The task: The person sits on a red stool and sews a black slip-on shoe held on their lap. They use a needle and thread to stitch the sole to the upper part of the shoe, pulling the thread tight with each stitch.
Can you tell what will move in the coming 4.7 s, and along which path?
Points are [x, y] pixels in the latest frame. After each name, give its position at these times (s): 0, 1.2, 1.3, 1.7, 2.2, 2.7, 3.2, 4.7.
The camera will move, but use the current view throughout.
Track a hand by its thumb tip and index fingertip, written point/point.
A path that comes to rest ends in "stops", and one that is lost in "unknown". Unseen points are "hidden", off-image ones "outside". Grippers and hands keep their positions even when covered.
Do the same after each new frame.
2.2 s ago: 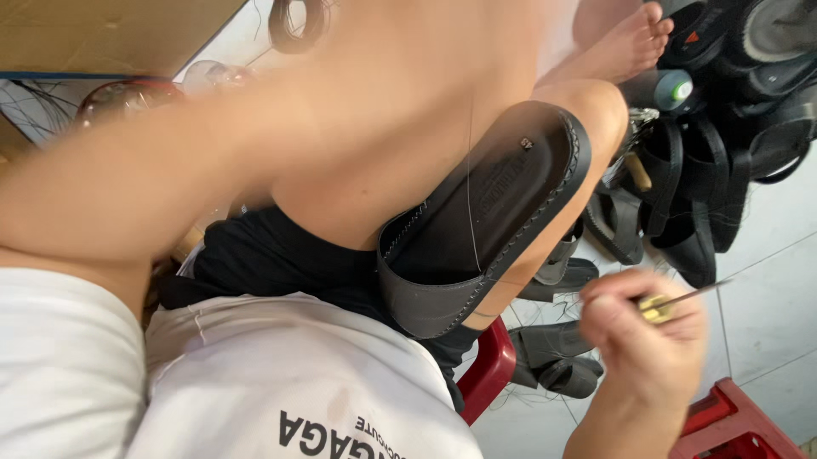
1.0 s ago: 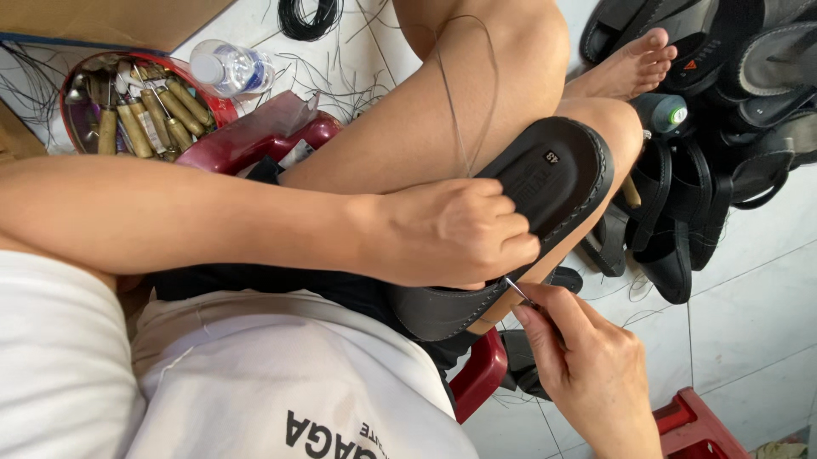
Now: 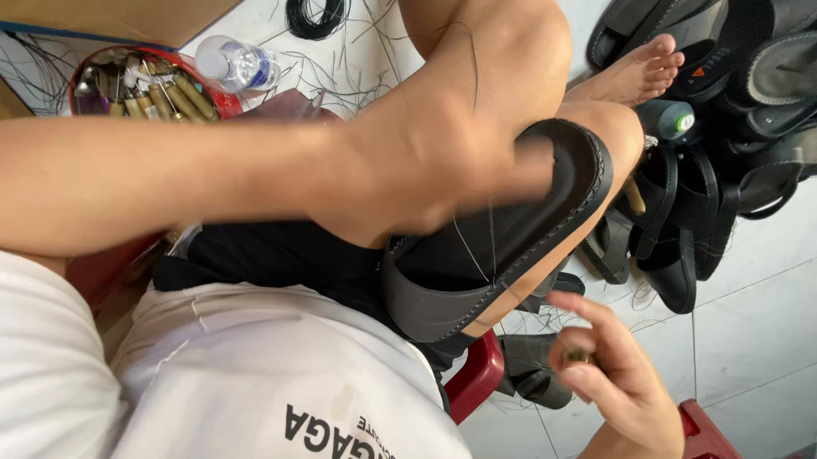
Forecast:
wooden-handled stitching awl: [576, 354] [559, 330] [576, 315] [693, 324] [532, 303] [525, 298] [535, 307] [569, 319]
dark sewing thread: [490, 223] [506, 292] [562, 246] [492, 257] [499, 250] [457, 121] [420, 149] [512, 292]
left hand: [470, 199]/[518, 202] [562, 266]/[537, 280] [618, 178]/[639, 192] [633, 198]/[575, 190] [501, 197]/[506, 112] [491, 271]/[497, 240] [480, 285]/[510, 261] [554, 277]/[533, 285]
right hand: [566, 366]/[551, 313] [509, 331]/[516, 330] [522, 316]/[521, 313] [623, 317]/[620, 315] [540, 330]/[528, 288] [529, 313]/[526, 296] [547, 321]/[547, 278] [519, 331]/[519, 314]

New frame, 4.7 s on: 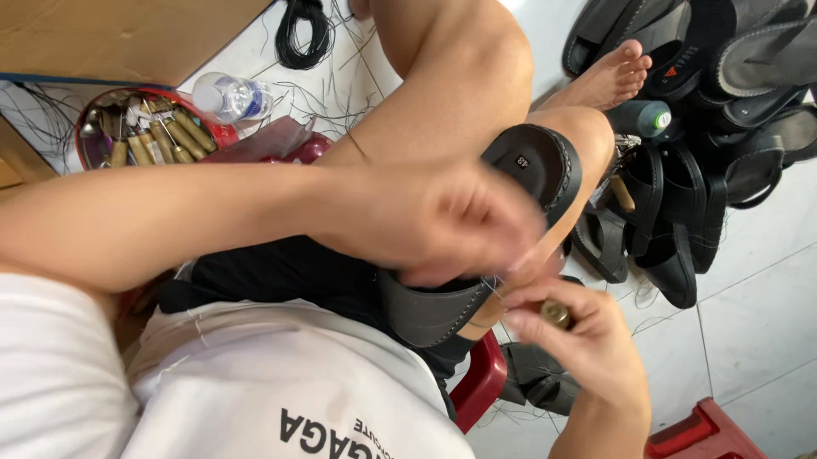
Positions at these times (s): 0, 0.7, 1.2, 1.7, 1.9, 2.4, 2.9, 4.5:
black slip-on sandal: [485, 236] [485, 236] [477, 232] [466, 227] [486, 225] [479, 235] stops
wooden-handled stitching awl: [555, 311] [530, 294] [513, 283] [541, 304] [529, 299] [577, 336] [608, 318] hidden
dark sewing thread: [495, 287] [465, 212] [433, 125] [413, 130] [436, 148] [482, 233] [452, 138] [470, 206]
left hand: [522, 266]/[507, 275] [516, 303]/[556, 227] [473, 282]/[493, 220] [474, 289]/[465, 299] [474, 279]/[474, 254] [469, 183]/[489, 201] [503, 244]/[492, 248] [519, 88]/[607, 82]
right hand: [509, 326]/[509, 311] [573, 312]/[569, 273] [531, 317]/[520, 273] [519, 306]/[541, 268] [532, 312]/[535, 266] [560, 347]/[550, 305] [570, 313]/[563, 305] [582, 306]/[580, 264]

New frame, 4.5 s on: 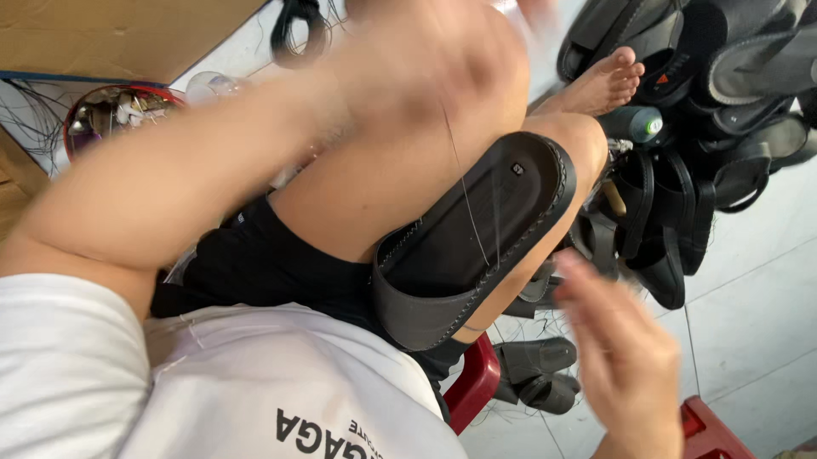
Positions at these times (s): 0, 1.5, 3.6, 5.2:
wooden-handled stitching awl: hidden [549, 288] hidden [594, 325]
dark sewing thread: [468, 204] [478, 230] [496, 194] [502, 224]
left hand: [519, 85]/[609, 82] [464, 225]/[460, 205] [454, 53]/[458, 8] [479, 189]/[492, 195]
right hand: [580, 306]/[579, 265] [551, 312]/[549, 270] [556, 305]/[558, 259] [578, 332]/[566, 292]

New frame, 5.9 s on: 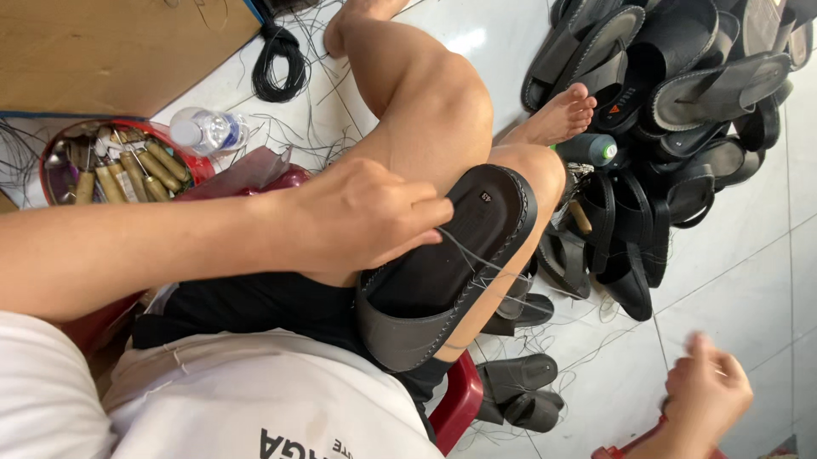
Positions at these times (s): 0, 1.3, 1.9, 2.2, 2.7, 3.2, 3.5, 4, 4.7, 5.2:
wooden-handled stitching awl: hidden [577, 310] [507, 288] [505, 285] [518, 304] [515, 312] [567, 327] [583, 318] [554, 288] [590, 269]
dark sewing thread: [492, 270] [485, 219] [462, 238] [424, 141] [377, 141] [458, 242] [465, 218] [477, 258] [520, 212] [472, 247]
left hand: [441, 249]/[416, 230] [538, 87]/[530, 116] [398, 215]/[423, 191] [464, 297]/[479, 220] [474, 273]/[491, 280] [448, 227]/[429, 222] [429, 190]/[443, 150] [466, 254]/[448, 243] [576, 123]/[555, 153] [518, 211]/[527, 189]
right hand: [707, 336]/[699, 359] [538, 309]/[530, 305] [521, 316]/[505, 277] [512, 312]/[505, 277] [500, 308]/[519, 270] [523, 321]/[524, 294] [535, 344]/[532, 293] [544, 317]/[544, 318] [510, 295]/[508, 299] [588, 282]/[585, 243]

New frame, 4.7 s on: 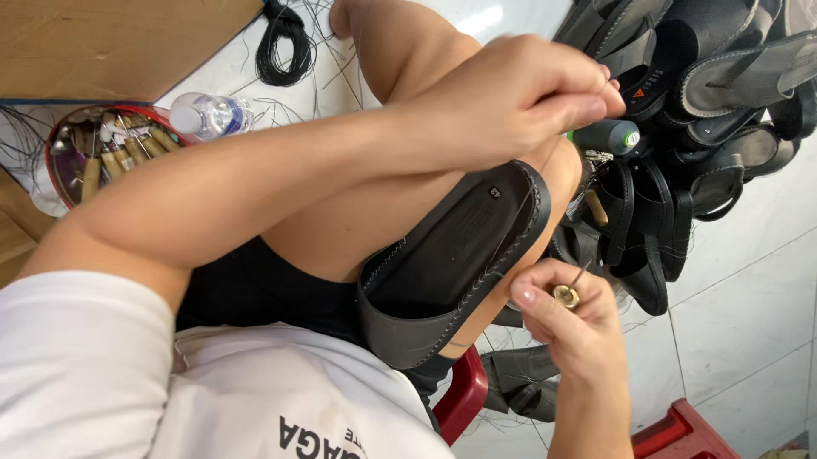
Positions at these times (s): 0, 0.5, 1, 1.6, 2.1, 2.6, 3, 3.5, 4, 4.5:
wooden-handled stitching awl: [568, 292] [610, 276] [522, 282] [543, 306] [562, 305] [584, 303] [715, 398] [584, 287] [639, 264] [528, 277]
dark sewing thread: [536, 210] [481, 247] [488, 249] [378, 129] [490, 258] [493, 243] [508, 263] [544, 200] [447, 136] [489, 237]
left hand: [606, 114]/[579, 148] [533, 211]/[544, 187] [473, 294]/[493, 212] [481, 285]/[484, 296] [505, 213]/[473, 232] [476, 216]/[456, 231] [467, 238]/[427, 224] [603, 119]/[603, 148] [535, 284]/[573, 214] [480, 284]/[499, 202]
right hand: [521, 297]/[518, 301] [607, 290]/[605, 247] [539, 313]/[523, 273] [525, 308]/[539, 269] [567, 327]/[552, 307] [527, 270]/[532, 255] [816, 357]/[784, 384] [539, 286]/[532, 294] [623, 286]/[625, 250] [542, 310]/[529, 268]

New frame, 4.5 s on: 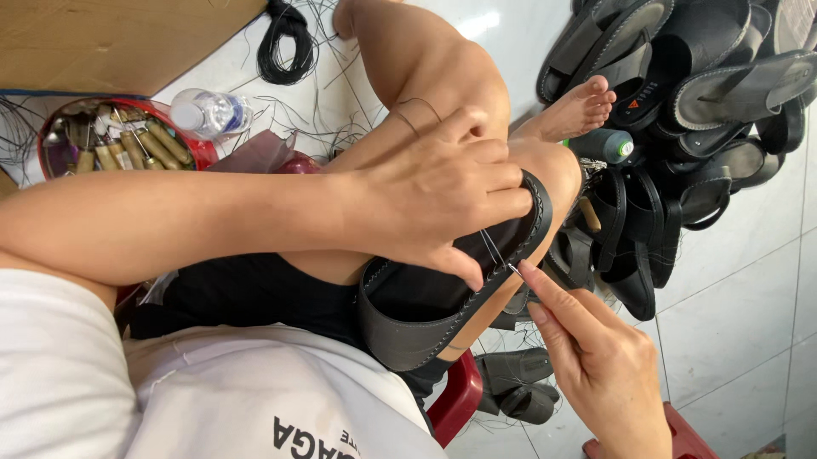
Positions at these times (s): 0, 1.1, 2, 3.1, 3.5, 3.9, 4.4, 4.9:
wooden-handled stitching awl: [526, 283] [627, 319] hidden [540, 275] [530, 273] [557, 293] [557, 305] [608, 292]
dark sewing thread: [489, 245] [500, 257] [504, 261] [477, 192] [495, 237] [418, 131] [497, 244] [502, 239]
left hand: [479, 290]/[500, 211] [486, 232]/[487, 227] [463, 238]/[436, 218] outside/[385, 1] [492, 285]/[514, 192] [490, 291]/[483, 298] [496, 213]/[491, 193] [495, 209]/[474, 211]
right hand: [539, 316]/[527, 275] [583, 326]/[561, 323] [718, 333]/[709, 350] [550, 313]/[543, 269] [544, 307]/[535, 267] [534, 293]/[550, 264] [562, 323]/[571, 307] [554, 262]/[570, 234]

